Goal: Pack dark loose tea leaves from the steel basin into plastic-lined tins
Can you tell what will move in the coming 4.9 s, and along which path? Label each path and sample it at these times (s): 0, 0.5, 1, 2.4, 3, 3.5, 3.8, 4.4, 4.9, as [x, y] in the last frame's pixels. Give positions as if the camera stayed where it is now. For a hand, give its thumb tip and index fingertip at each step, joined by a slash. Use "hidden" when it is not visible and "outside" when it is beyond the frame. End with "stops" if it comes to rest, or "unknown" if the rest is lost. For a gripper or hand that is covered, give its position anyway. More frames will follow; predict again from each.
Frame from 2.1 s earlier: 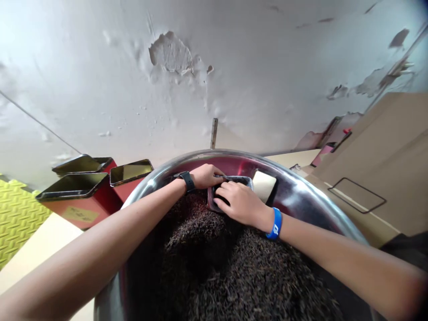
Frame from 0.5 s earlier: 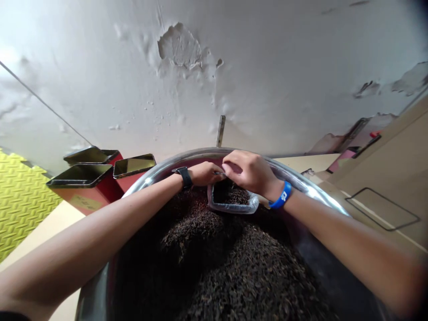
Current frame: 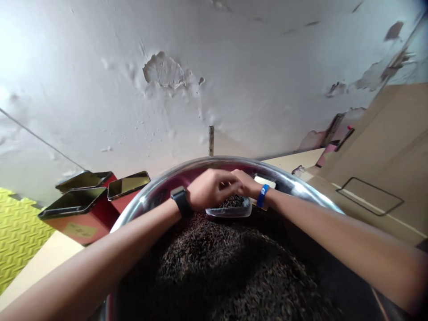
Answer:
left hand: [242, 185]/[243, 189] [281, 289]/[276, 261] [242, 197]/[238, 194] [227, 197]/[233, 197] [229, 200]/[234, 202] [229, 200]/[231, 200] [231, 200]/[233, 200] [230, 196]/[232, 197] [225, 194]/[229, 193]
right hand: [221, 180]/[225, 186] [219, 177]/[220, 183] [219, 177]/[223, 186] [223, 169]/[221, 179] [221, 171]/[220, 183] [220, 173]/[224, 185] stops

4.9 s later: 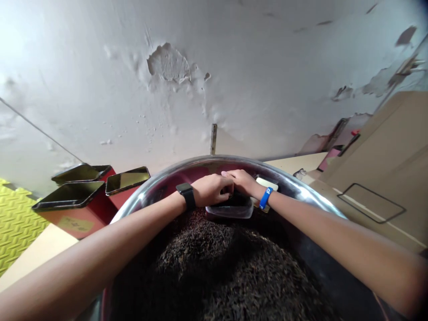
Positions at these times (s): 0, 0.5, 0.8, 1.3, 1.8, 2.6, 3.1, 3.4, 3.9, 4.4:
red tin with clear plastic liner: [230, 206] [230, 205] [229, 205] [230, 205] [233, 207] [229, 199] [229, 198] [229, 197] [229, 203] [229, 201]
handful of dark tea leaves: hidden hidden hidden hidden hidden hidden [251, 247] [255, 237] [227, 180] [225, 182]
left hand: [227, 194]/[231, 193] [228, 191]/[232, 192] [230, 192]/[234, 193] [228, 193]/[234, 193] [240, 196]/[243, 196] [263, 275]/[261, 235] [260, 269]/[256, 249] [265, 255]/[261, 237] [237, 186]/[236, 178] [229, 188]/[231, 177]
right hand: [223, 173]/[228, 185] [222, 173]/[227, 186] [223, 173]/[226, 185] [222, 174]/[226, 185] [222, 174]/[227, 185] [224, 173]/[226, 184] [224, 173]/[225, 183] [224, 174]/[225, 184] [225, 178]/[226, 182] [229, 166]/[229, 177]

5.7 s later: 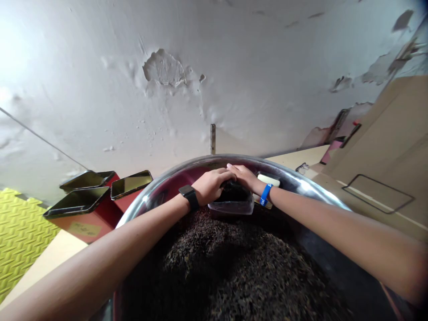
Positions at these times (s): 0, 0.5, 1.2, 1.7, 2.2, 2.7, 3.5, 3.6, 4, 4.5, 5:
handful of dark tea leaves: hidden hidden hidden hidden hidden hidden [284, 309] [285, 309] [276, 258] [233, 187] [238, 194]
left hand: [228, 185]/[239, 181] [237, 191]/[238, 188] [242, 198]/[243, 192] [284, 310]/[302, 270] outside/[320, 292] outside/[313, 298] outside/[304, 301] outside/[304, 301] [286, 285]/[304, 255] [240, 197]/[246, 181] [236, 204]/[244, 186]
right hand: [228, 165]/[227, 177] [226, 166]/[222, 177] [227, 166]/[224, 176] [229, 165]/[225, 177] [229, 166]/[226, 178] [229, 166]/[226, 178] [229, 166]/[227, 178] [229, 167]/[226, 178] [228, 166]/[225, 178] [236, 159]/[222, 174] [235, 158]/[221, 177]

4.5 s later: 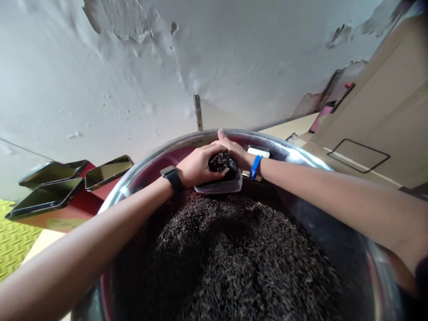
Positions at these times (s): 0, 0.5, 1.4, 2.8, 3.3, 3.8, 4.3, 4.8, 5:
red tin with clear plastic liner: [219, 181] [222, 182] [211, 171] [212, 174] [212, 173] [212, 173] [216, 172] [223, 174] [214, 167]
handful of dark tea leaves: [219, 162] [226, 169] [212, 156] [211, 155] [207, 155] hidden hidden hidden hidden
left hand: [227, 172]/[232, 154] [224, 179]/[231, 161] [216, 163]/[216, 154] [211, 160]/[212, 154] [214, 160]/[212, 155] [213, 160]/[212, 157] [219, 157]/[217, 147] [227, 157]/[233, 152] [253, 222]/[251, 208]
right hand: [221, 131]/[207, 150] [220, 131]/[206, 154] [222, 141]/[207, 148] [219, 152]/[202, 153] [221, 156]/[209, 157] [220, 156]/[205, 157] [214, 145]/[206, 140] [214, 151]/[206, 146] [215, 145]/[208, 144]

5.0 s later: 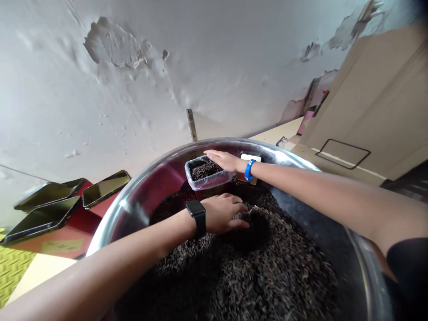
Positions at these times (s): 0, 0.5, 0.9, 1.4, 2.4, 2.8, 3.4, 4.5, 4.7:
red tin with clear plastic liner: [209, 175] [209, 175] [208, 172] [210, 183] [210, 183] [207, 182] [204, 183] [207, 180] [209, 176]
handful of dark tea leaves: hidden [243, 240] [230, 196] [205, 165] hidden hidden hidden hidden hidden
left hand: [249, 225]/[248, 212] [254, 271]/[245, 235] [241, 206]/[237, 201] [216, 168]/[216, 160] [206, 163]/[212, 156] [206, 158]/[208, 154] [192, 162]/[192, 169] [192, 163]/[190, 172] [192, 162]/[190, 172]
right hand: [208, 155]/[203, 154] [208, 156]/[203, 157] [209, 155]/[204, 157] [207, 153]/[199, 154] [208, 154]/[200, 156] [206, 152]/[198, 154] [194, 178]/[181, 173] [198, 163]/[203, 170] [201, 142]/[196, 150]

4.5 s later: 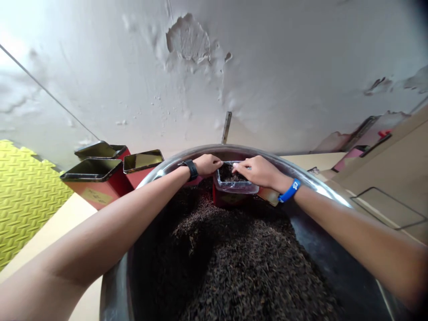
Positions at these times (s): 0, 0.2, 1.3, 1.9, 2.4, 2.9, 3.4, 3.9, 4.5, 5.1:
left hand: [223, 163]/[218, 171] [224, 162]/[217, 171] [221, 155]/[218, 163] [221, 155]/[219, 162] [219, 153]/[218, 160] [218, 153]/[217, 160] [220, 161]/[219, 166] stops
right hand: [235, 166]/[234, 174] [249, 148]/[237, 154] [224, 174]/[230, 184] [224, 172]/[232, 185] [227, 169]/[237, 181] [226, 164]/[223, 170] [200, 227]/[191, 206] [197, 272]/[189, 246] [236, 162]/[227, 159] [251, 169]/[235, 172]

